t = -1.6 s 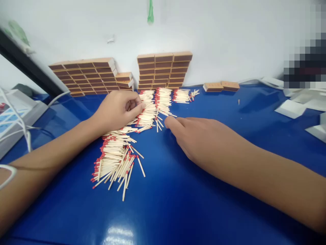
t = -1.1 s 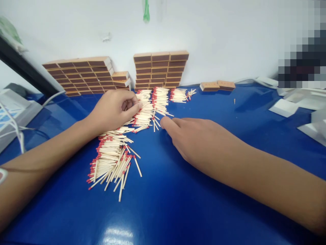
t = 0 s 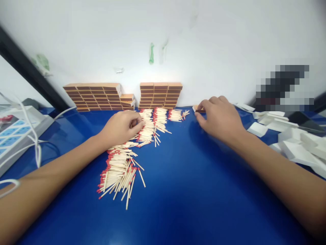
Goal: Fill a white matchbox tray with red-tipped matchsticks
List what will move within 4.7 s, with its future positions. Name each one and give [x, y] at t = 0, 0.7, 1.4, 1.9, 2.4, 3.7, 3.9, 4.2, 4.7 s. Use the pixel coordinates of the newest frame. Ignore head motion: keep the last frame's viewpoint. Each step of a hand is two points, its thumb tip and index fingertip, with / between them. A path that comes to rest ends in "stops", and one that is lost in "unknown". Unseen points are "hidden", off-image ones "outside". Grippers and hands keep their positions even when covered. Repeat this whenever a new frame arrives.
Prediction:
white matchbox tray: [257, 129] [257, 129] [257, 129] [225, 105] [171, 143] [156, 127] [155, 124] [158, 132] [158, 128]
red-tipped matchstick: hidden hidden hidden hidden hidden [173, 126] [169, 123] [158, 137] hidden
left hand: [144, 124]/[140, 128] [139, 115]/[131, 121] [137, 115]/[134, 118] [143, 121]/[139, 124] [149, 129]/[147, 127] [155, 133]/[155, 124] [154, 132]/[154, 118] [158, 139]/[162, 123] [155, 135]/[160, 120]
right hand: [198, 112]/[200, 110] [228, 94]/[227, 100] unknown

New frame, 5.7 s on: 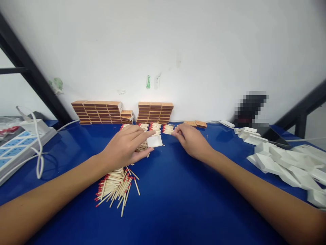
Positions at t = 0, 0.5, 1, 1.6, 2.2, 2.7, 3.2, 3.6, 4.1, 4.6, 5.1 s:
white matchbox tray: [155, 141] [153, 147] [155, 150] [156, 151] [155, 152] [156, 152] [156, 152] [155, 153] [153, 149] [152, 145] [151, 142]
red-tipped matchstick: [168, 133] [155, 151] hidden hidden hidden hidden hidden hidden hidden hidden hidden
small bunch of red-tipped matchsticks: hidden hidden hidden [165, 138] [164, 141] [163, 142] [163, 144] [162, 145] [163, 144] [164, 143] [162, 140]
left hand: [151, 147]/[155, 133] [154, 152]/[157, 137] [155, 155]/[158, 142] [155, 157]/[158, 143] [154, 157]/[157, 145] [154, 158]/[156, 149] [155, 158]/[154, 151] [153, 158]/[156, 148] [152, 155]/[156, 143] [150, 151]/[154, 138] [149, 149]/[152, 135]
right hand: [174, 133]/[175, 136] [161, 149]/[162, 150] [168, 140]/[167, 134] [168, 140]/[168, 138] [170, 141]/[171, 143] [169, 142]/[170, 144] [168, 144]/[169, 145] [168, 145]/[170, 147] [168, 144]/[170, 146] [170, 143]/[172, 146] [167, 140]/[169, 144]

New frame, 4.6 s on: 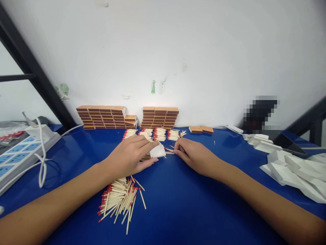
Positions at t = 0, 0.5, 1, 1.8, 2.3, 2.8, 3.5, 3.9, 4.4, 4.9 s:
small bunch of red-tipped matchsticks: [170, 150] [169, 146] [161, 158] stops
red-tipped matchstick: hidden hidden hidden hidden hidden [171, 147] [168, 148] [169, 147] [162, 160] [162, 156]
left hand: [156, 159]/[160, 145] [155, 156]/[158, 141] [159, 160]/[164, 141] stops
right hand: [176, 150]/[178, 153] [174, 146]/[176, 150] [167, 157]/[171, 159] [167, 158]/[169, 159] [170, 155]/[169, 157] [176, 146]/[175, 145] [172, 148]/[174, 151] [173, 146]/[170, 149] [166, 156]/[167, 159] [168, 152]/[168, 155]

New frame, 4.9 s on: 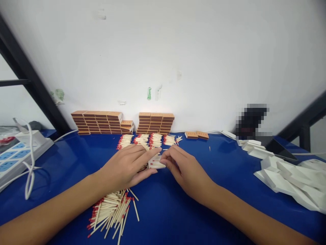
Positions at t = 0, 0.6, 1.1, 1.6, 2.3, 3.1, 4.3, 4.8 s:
right hand: [164, 159]/[164, 163] [172, 154]/[172, 157] [172, 157]/[173, 158] [172, 158]/[178, 161] [169, 155]/[171, 157] [171, 153]/[169, 148] [177, 146]/[175, 145] [177, 145]/[175, 144]

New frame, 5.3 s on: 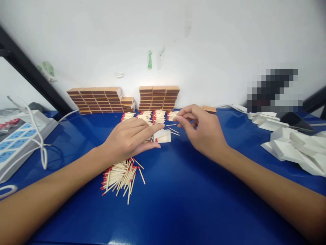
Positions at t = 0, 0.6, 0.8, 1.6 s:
left hand: [159, 146]/[166, 127] [161, 148]/[152, 129] [161, 147]/[152, 128] [159, 147]/[155, 132]
right hand: [176, 118]/[178, 118] [166, 132]/[167, 133] [166, 135]/[164, 135] [166, 141]/[167, 142]

